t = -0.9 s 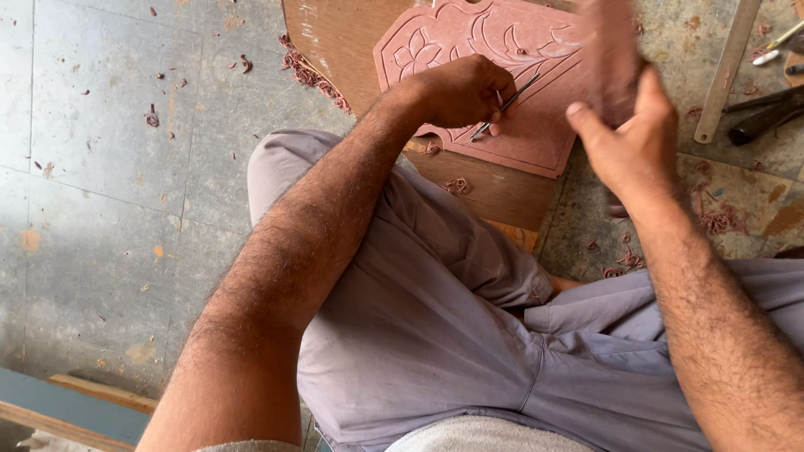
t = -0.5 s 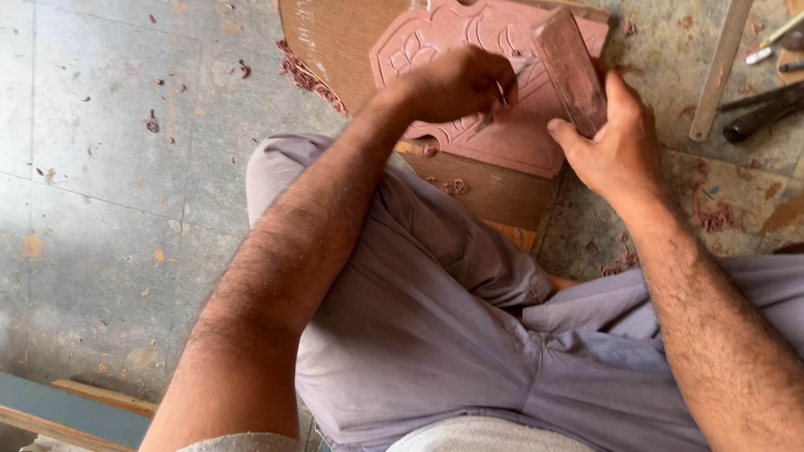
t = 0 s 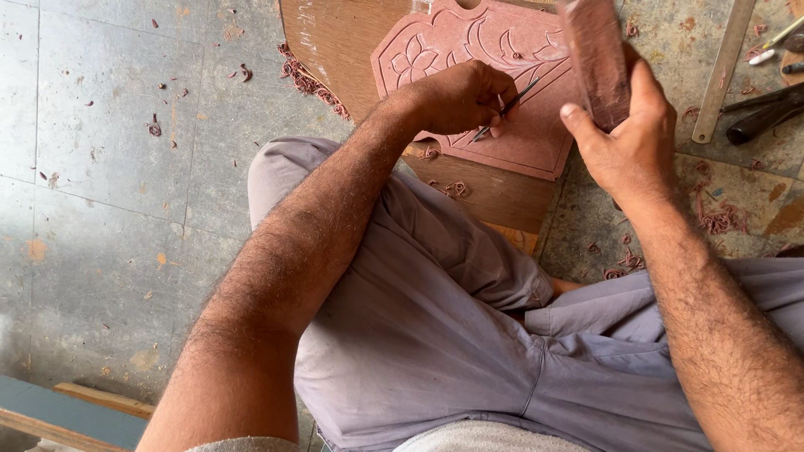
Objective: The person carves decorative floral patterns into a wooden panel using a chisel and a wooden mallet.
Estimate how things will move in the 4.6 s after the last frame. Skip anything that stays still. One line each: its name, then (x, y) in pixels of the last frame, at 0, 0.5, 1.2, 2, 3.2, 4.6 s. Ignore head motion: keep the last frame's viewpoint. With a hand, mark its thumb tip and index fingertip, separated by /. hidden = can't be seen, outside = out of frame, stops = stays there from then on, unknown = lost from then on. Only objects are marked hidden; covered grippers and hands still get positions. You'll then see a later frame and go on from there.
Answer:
wooden block mallet: (598, 65) (620, 58) (555, 84) (594, 57) (548, 90) (553, 96)
thin metal chisel: (506, 108) (502, 110) (502, 117) (503, 116) (498, 119) (461, 98)
left hand: (501, 119)/(510, 115) (498, 114)/(501, 121) (494, 121)/(497, 129) (498, 126)/(501, 130) (489, 126)/(495, 129) (460, 111)/(468, 112)
right hand: (569, 110)/(606, 61) (574, 95)/(617, 58) (550, 129)/(582, 68) (560, 109)/(598, 62) (547, 135)/(576, 81) (547, 139)/(577, 80)

